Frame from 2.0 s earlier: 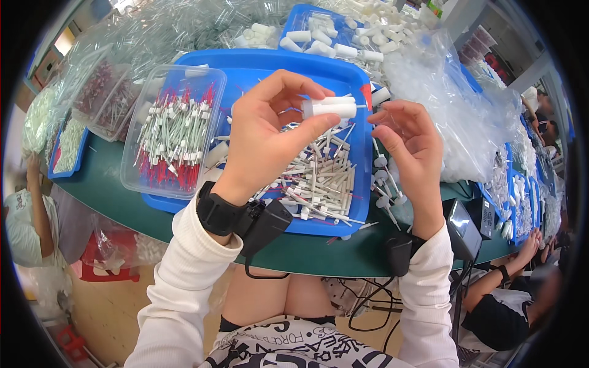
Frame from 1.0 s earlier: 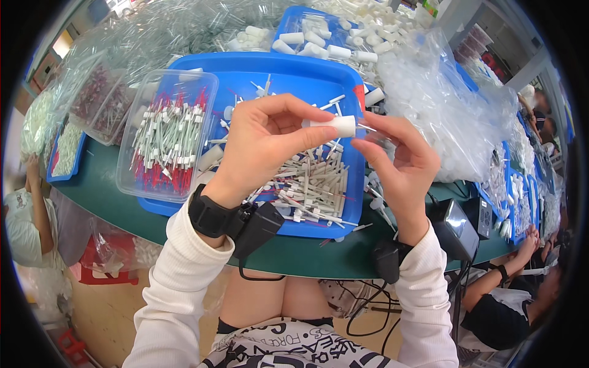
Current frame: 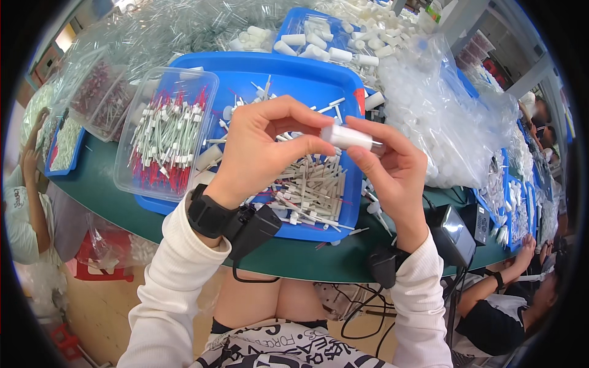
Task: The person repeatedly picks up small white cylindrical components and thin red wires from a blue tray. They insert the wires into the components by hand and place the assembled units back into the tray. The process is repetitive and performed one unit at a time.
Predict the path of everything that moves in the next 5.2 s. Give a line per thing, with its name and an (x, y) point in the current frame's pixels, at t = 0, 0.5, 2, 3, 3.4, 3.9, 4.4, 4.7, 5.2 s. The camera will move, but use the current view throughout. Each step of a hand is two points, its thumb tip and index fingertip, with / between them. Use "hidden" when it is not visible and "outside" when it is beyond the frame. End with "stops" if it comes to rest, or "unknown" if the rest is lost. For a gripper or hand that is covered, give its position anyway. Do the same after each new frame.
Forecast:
white cylindrical sleeve: (352, 139) (353, 146) (348, 147) (352, 148) (357, 147) (358, 153) (362, 145) (359, 145) (356, 150)
wired stem with grey cap: (328, 133) (332, 139) (327, 138) (330, 143) (334, 136) (334, 148) (338, 138) (335, 137) (334, 143)
clear plastic tube: (359, 141) (356, 147) (351, 148) (354, 149) (358, 147) (360, 154) (363, 146) (360, 146) (358, 151)
left hand: (320, 148)/(325, 124) (321, 152)/(331, 128) (315, 144)/(325, 128) (319, 156)/(328, 133) (328, 151)/(334, 120) (324, 167)/(330, 135) (322, 155)/(335, 130) (326, 149)/(333, 120) (317, 149)/(331, 134)
right hand: (351, 152)/(351, 124) (341, 157)/(348, 133) (346, 156)/(348, 124) (344, 158)/(346, 132) (350, 157)/(358, 129) (345, 163)/(349, 138) (348, 152)/(352, 123) (346, 157)/(351, 129) (345, 161)/(350, 132)

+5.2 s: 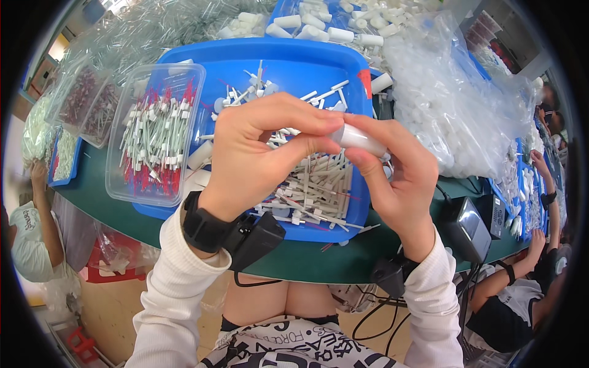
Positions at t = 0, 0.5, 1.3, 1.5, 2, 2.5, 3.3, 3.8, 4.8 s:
white cylindrical sleeve: (363, 141) (385, 155) (395, 157) (390, 148) (400, 162) (386, 155) (391, 168) (370, 148) (331, 118)
wired stem with grey cap: (337, 133) (390, 131) (406, 138) (396, 126) (407, 142) (385, 138) (390, 145) (351, 142) (318, 87)
clear plastic tube: (364, 142) (384, 158) (394, 159) (389, 151) (399, 165) (386, 157) (391, 169) (373, 149) (332, 122)
left hand: (318, 141)/(333, 124) (313, 100)/(324, 80) unknown
right hand: (351, 154)/(355, 120) (408, 115)/(380, 161) (414, 119)/(397, 164) (410, 107)/(389, 149) (411, 120)/(401, 166) (396, 118)/(392, 163) (402, 119)/(391, 167) (348, 163)/(366, 123) (343, 159)/(354, 146)

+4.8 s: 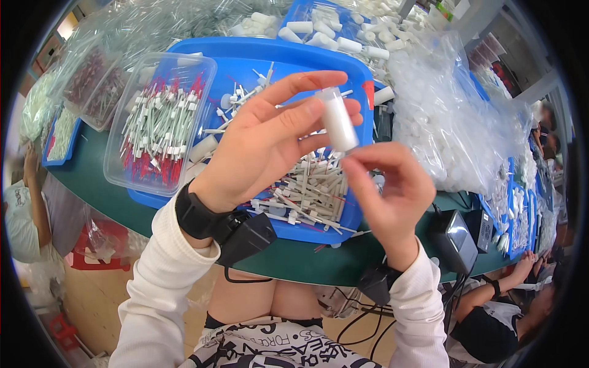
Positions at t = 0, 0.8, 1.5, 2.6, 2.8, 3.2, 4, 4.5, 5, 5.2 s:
white cylindrical sleeve: (339, 124) (149, 159) hidden hidden hidden hidden hidden hidden hidden hidden
clear plastic tube: (340, 128) (149, 159) hidden hidden hidden hidden hidden hidden hidden hidden
white cylindrical sleeve: (349, 45) (349, 45) (349, 45) (349, 45) (353, 52) (348, 48) (353, 130) (377, 125) (364, 133) (364, 131)
wired stem with grey cap: hidden hidden hidden (309, 96) (327, 109) (304, 87) (278, 68) (311, 98) (329, 119) (329, 122)
white cylindrical sleeve: hidden hidden hidden hidden hidden (333, 39) (346, 99) (348, 105) stops
left hand: (312, 100)/(336, 78) (129, 117)/(186, 87) (222, 243)/(213, 244) (320, 104)/(324, 85) (327, 113)/(330, 97) (304, 85)/(308, 83) (286, 76)/(282, 56) (314, 112)/(317, 86) (324, 133)/(331, 105) (325, 136)/(333, 109)
right hand: (345, 164)/(357, 153) (383, 133)/(365, 143) (404, 125)/(385, 134) (360, 62)/(355, 61) (356, 56)/(348, 41) (342, 56)/(339, 43) (353, 141)/(351, 123) (365, 137)/(369, 109) (368, 146)/(377, 122) (371, 145)/(378, 131)

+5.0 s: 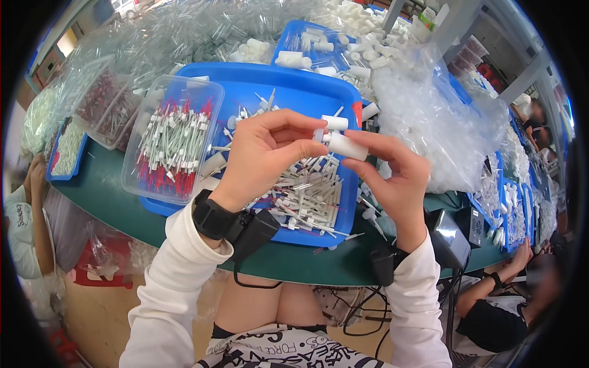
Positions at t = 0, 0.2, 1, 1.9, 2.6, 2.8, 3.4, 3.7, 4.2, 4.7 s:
white cylindrical sleeve: (349, 146) (349, 144) (311, 118) (321, 145) (343, 153) (344, 152) (350, 158) (352, 154) (353, 162) (359, 166)
wired stem with grey cap: (318, 136) (318, 139) (287, 118) (298, 141) (323, 146) (324, 146) (328, 153) (329, 147) (331, 158) (335, 160)
clear plastic tube: hidden hidden (310, 174) (359, 151) (348, 155) (347, 153) (351, 159) (354, 154) (355, 162) (361, 167)
left hand: (315, 148)/(320, 124) (315, 151)/(321, 128) (307, 128)/(301, 105) (315, 151)/(317, 137) (311, 150)/(318, 135) (312, 154)/(318, 139) (313, 158)/(325, 141) (318, 159)/(323, 139) (310, 169)/(323, 147) (321, 172)/(330, 146)
right hand: (353, 157)/(360, 136) (356, 156)/(361, 143) (328, 179)/(326, 155) (347, 164)/(351, 134) (338, 167)/(342, 141) (338, 165)/(343, 140) (343, 167)/(346, 141) (342, 164)/(351, 138) (341, 170)/(351, 150) (342, 176)/(349, 152)

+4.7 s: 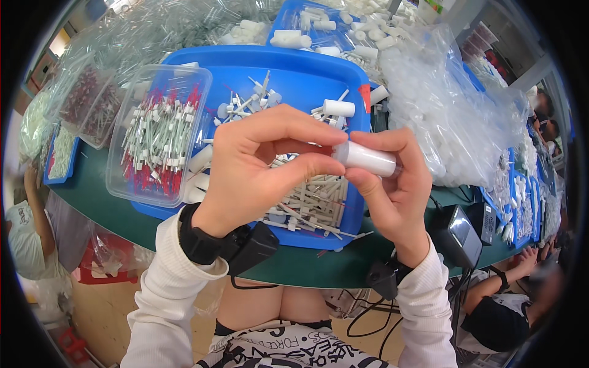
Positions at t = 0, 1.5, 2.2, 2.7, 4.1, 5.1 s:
white cylindrical sleeve: (371, 160) (402, 171) (356, 191) (366, 194) (348, 138) hidden
wired stem with grey cap: (342, 153) (408, 160) (354, 168) (367, 175) (315, 136) hidden
clear plastic tube: (374, 161) (402, 171) (356, 194) (366, 196) (351, 138) hidden
left hand: (326, 167)/(336, 136) (325, 135)/(331, 113) (339, 191)/(356, 155) (347, 200)/(366, 171) (325, 157)/(332, 118) (225, 256)/(215, 249)
right hand: (350, 172)/(359, 143) (412, 147)/(407, 194) (391, 143)/(320, 174) (376, 169)/(358, 215) (381, 145)/(373, 133) (366, 110)/(363, 98)

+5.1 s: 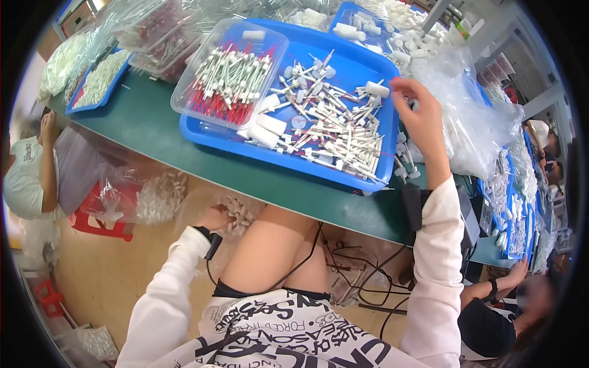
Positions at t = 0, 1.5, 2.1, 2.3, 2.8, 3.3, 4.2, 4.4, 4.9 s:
white cylindrical sleeve: (376, 89) (408, 107) (395, 113) (405, 99) (401, 105) (395, 103) (398, 104) (398, 106) (393, 113)
wired stem with grey cap: hidden (386, 101) (373, 100) (357, 83) (358, 86) (362, 84) (367, 84) (367, 86) (371, 98)
left hand: (235, 219)/(224, 212) (371, 102)/(374, 98) (363, 101)/(368, 92) (361, 94)/(371, 76) (353, 94)/(364, 77) (362, 94)/(369, 77) (365, 96)/(369, 75) (365, 98)/(365, 72) (365, 110)/(368, 84)
right hand: (397, 93)/(395, 84) (410, 114)/(409, 93) (395, 124)/(395, 103) (404, 111)/(407, 88) (404, 113)/(399, 102) (397, 111)/(401, 90) (406, 106)/(399, 98) (396, 112)/(397, 94) (385, 121)/(391, 96)

